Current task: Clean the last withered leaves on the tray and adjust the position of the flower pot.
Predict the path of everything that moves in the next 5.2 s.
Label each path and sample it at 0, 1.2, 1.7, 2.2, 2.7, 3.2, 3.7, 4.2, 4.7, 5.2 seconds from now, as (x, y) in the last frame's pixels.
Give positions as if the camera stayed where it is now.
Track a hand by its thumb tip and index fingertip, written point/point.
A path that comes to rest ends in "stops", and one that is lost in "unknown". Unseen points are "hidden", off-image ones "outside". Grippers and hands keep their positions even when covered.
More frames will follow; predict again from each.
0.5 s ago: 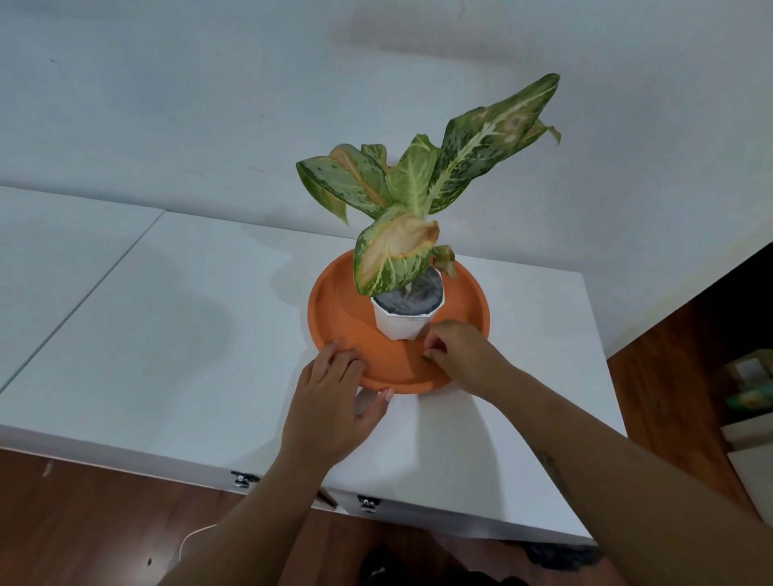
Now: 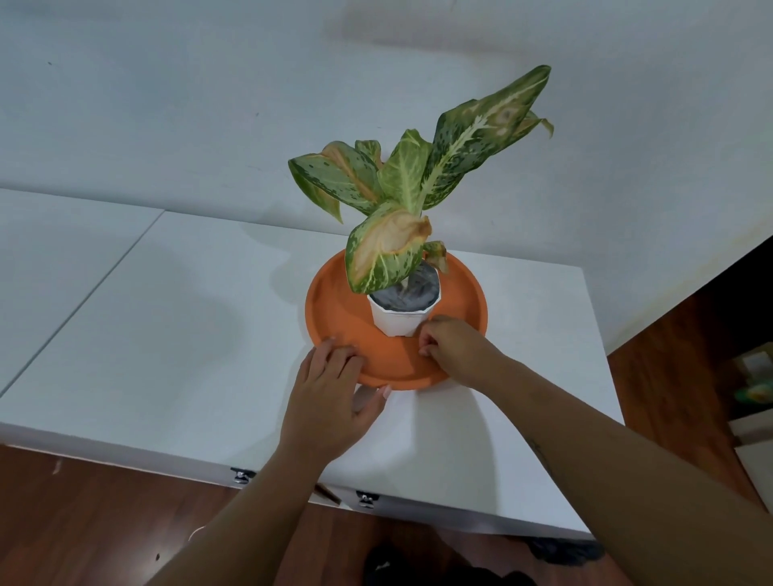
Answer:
small withered leaf scrap: (423, 352) (654, 375) (656, 442) (618, 467) hidden hidden hidden hidden hidden hidden
white flower pot with leafy plant: (403, 302) (403, 302) (403, 302) (403, 302) (403, 302) (403, 302) (419, 297) (413, 271) stops
left hand: (383, 386)/(363, 367) (649, 430)/(628, 392) (656, 411)/(622, 378) (656, 409)/(622, 381) (651, 406)/(624, 369) (425, 359)/(390, 330) (374, 340)/(333, 289) (343, 330)/(330, 283) (369, 337)/(336, 284) (370, 352)/(327, 288)
right hand: (430, 347)/(423, 349) (658, 369)/(655, 374) (658, 437)/(658, 446) (629, 472)/(620, 472) (647, 390)/(636, 388) (476, 344)/(487, 306) (410, 324)/(447, 260) (460, 332)/(485, 297) (451, 338)/(487, 301) (445, 334)/(491, 294)

